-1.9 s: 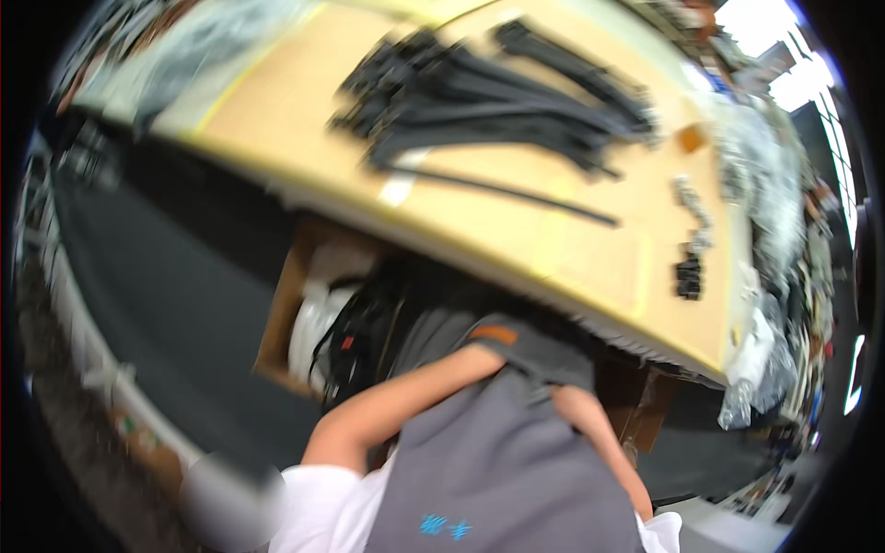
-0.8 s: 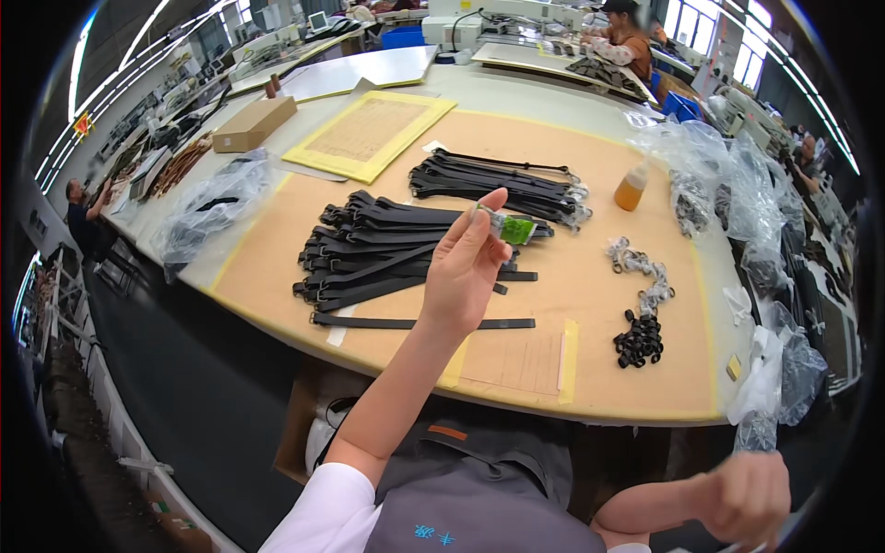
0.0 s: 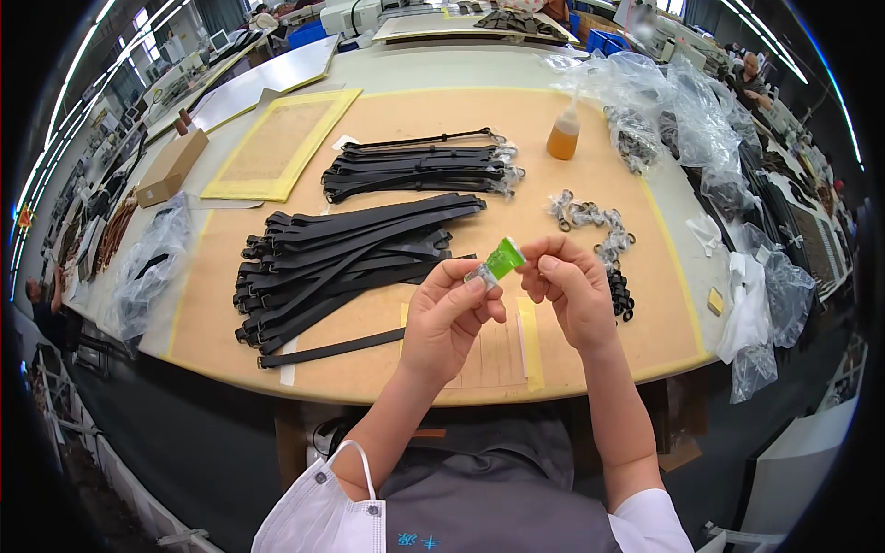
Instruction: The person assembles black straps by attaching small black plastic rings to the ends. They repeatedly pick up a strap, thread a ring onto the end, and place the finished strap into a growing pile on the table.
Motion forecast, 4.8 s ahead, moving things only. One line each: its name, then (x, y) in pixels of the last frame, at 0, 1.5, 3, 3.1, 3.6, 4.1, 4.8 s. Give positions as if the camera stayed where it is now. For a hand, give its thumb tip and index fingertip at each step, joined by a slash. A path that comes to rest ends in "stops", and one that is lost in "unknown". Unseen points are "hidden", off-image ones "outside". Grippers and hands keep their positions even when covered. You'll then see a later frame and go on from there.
green snack wrapper: (496, 264) hidden (514, 337) (515, 336) (493, 336) (499, 354) hidden
left hand: (476, 286)/(485, 268) (493, 336)/(496, 331) (506, 323)/(505, 324) (503, 316)/(504, 319) (459, 269)/(467, 280) (468, 292)/(472, 292) (439, 531)/(435, 515)
right hand: (540, 261)/(523, 248) (507, 324)/(507, 332) (521, 334)/(529, 334) (520, 334)/(527, 334) (510, 358)/(515, 355) (502, 352)/(532, 321) (552, 502)/(562, 492)

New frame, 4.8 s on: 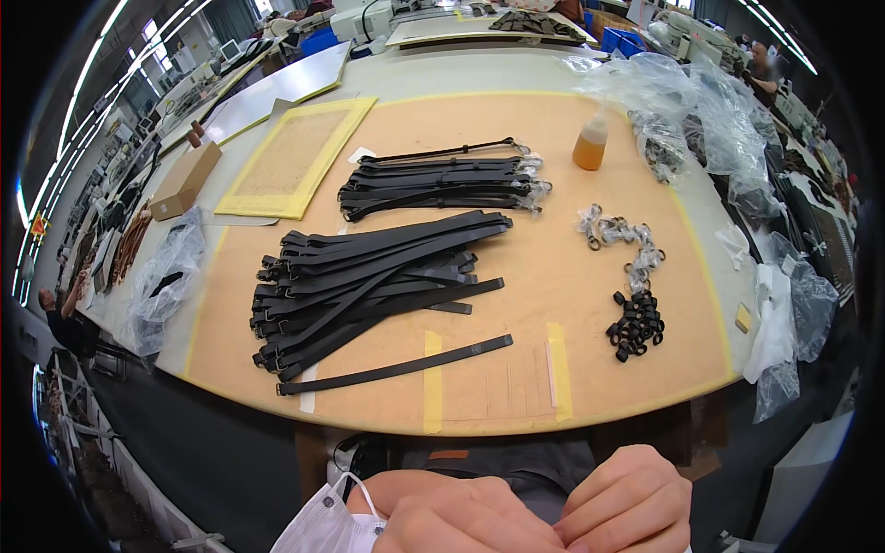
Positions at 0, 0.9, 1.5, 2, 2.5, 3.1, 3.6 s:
green snack wrapper: hidden (601, 447) (632, 415) hidden hidden hidden hidden
left hand: outside (581, 483)/(580, 445) (615, 437)/(625, 430) (606, 434)/(620, 429) (595, 449)/(609, 440) (609, 443)/(629, 431) (638, 437)/(636, 429)
right hand: outside/(589, 548) (593, 452)/(600, 437) (636, 421)/(635, 421) (648, 369)/(652, 371) (642, 384)/(647, 387) (641, 395)/(648, 396) (746, 477)/(736, 433)

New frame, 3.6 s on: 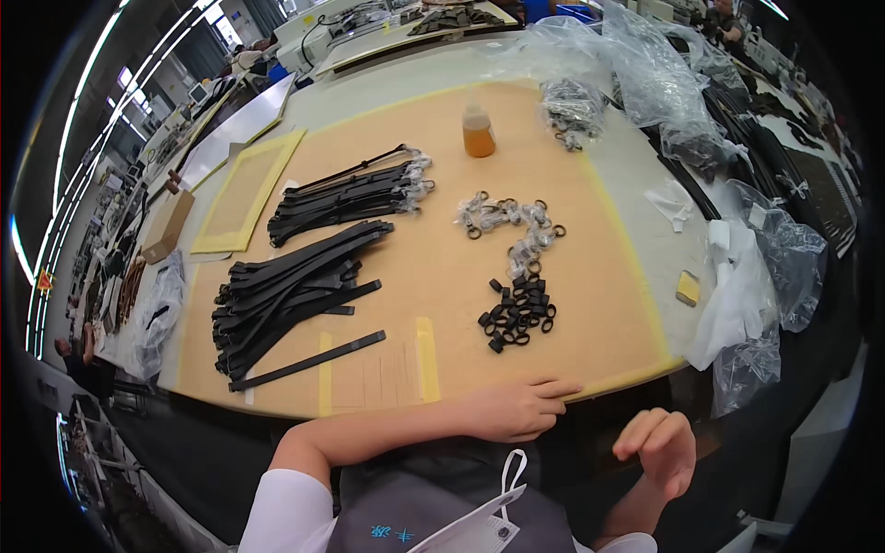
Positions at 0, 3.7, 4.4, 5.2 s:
left hand: (539, 433)/(539, 424) (194, 521)/(205, 510) (171, 510)/(197, 501) (222, 506)/(216, 496)

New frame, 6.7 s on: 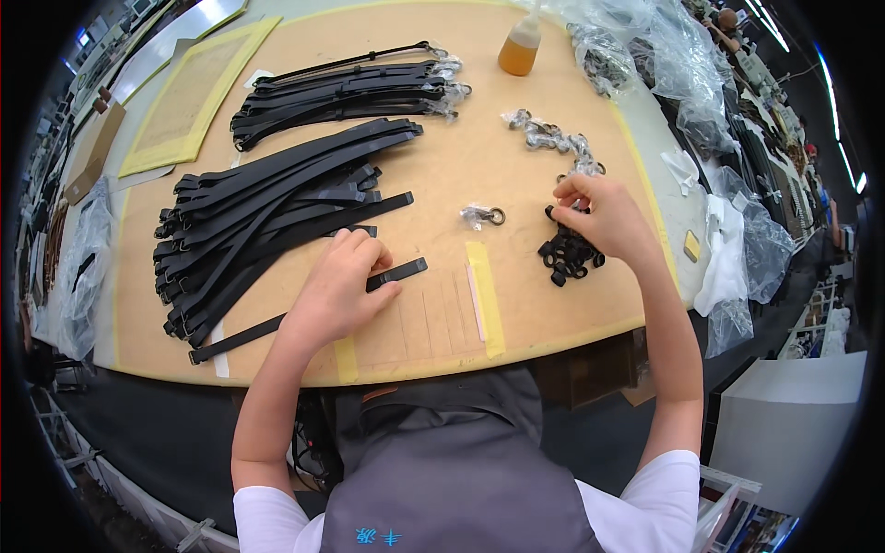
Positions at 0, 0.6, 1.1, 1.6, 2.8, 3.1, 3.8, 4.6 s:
black strap with buckle: (297, 317) (293, 291) (302, 278) (305, 288) (302, 290) (301, 288) (299, 283) (316, 282)
plastic-wrapped metal clasp: (481, 216) hidden hidden hidden (484, 212) (462, 231) (443, 252) (457, 263)
small black plastic ring: (552, 212) (455, 222) (445, 231) (434, 252) hidden hidden hidden hidden
left hand: (391, 284)/(381, 271) (397, 247)/(386, 238) (413, 251)/(408, 228) (426, 272)/(425, 235) (416, 254)/(412, 232) (421, 260)/(417, 236) (416, 264)/(415, 238) (421, 283)/(421, 268)
right hand: (566, 210)/(566, 198) (459, 228)/(447, 215) (453, 238)/(440, 204) (442, 255)/(432, 221) (482, 218)/(481, 194) (467, 228)/(469, 212) (458, 244)/(445, 230) (428, 271)/(424, 273)

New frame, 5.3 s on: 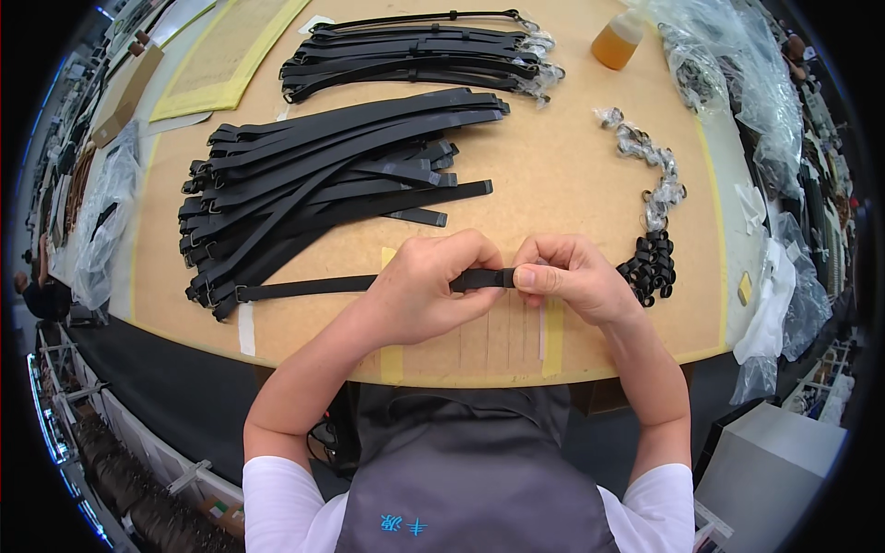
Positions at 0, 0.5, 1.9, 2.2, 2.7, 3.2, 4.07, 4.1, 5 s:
black strap with buckle: (366, 283) (364, 285) (360, 291) (359, 286) (360, 285) (360, 294) stops
left hand: (489, 291)/(489, 270) (490, 290)/(491, 271) (496, 295)/(502, 271) (496, 294)/(497, 272) (496, 306)/(501, 287) (490, 320)/(512, 287) (497, 312)/(483, 308) (499, 312)/(484, 308) (503, 317)/(491, 316)
right hand: (518, 273)/(515, 283) (511, 276)/(514, 282) (509, 277)/(512, 285) (508, 279)/(507, 285) (509, 290)/(509, 302) (505, 305)/(477, 297) (511, 310)/(503, 303) (510, 310)/(502, 302) (516, 317)/(514, 319)

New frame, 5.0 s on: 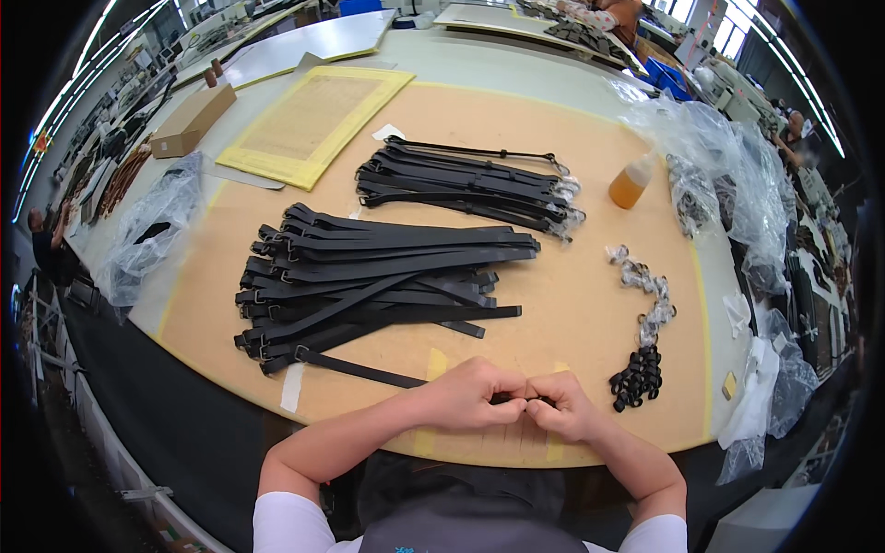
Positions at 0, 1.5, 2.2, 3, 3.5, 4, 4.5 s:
black strap with buckle: (404, 382) (472, 186) hidden hidden hidden hidden hidden
black strap with buckle: hidden hidden (405, 271) (422, 397) (428, 395) (422, 381) (409, 379)
pile of black plastic rings: (636, 377) (636, 377) (636, 377) (636, 377) (634, 377) (603, 335) (603, 341)
left hand: (520, 409)/(510, 408) (431, 183)/(437, 154) (352, 284)/(363, 249) (494, 416)/(509, 387) (526, 400)/(529, 381) (513, 389)/(517, 370) (508, 383)/(511, 365)
right hand: (529, 411)/(526, 413) (542, 199)/(551, 172) (534, 258)/(523, 247) (561, 406)/(553, 396) (644, 369)/(670, 338) (580, 351)/(619, 308) (608, 313)/(614, 314)

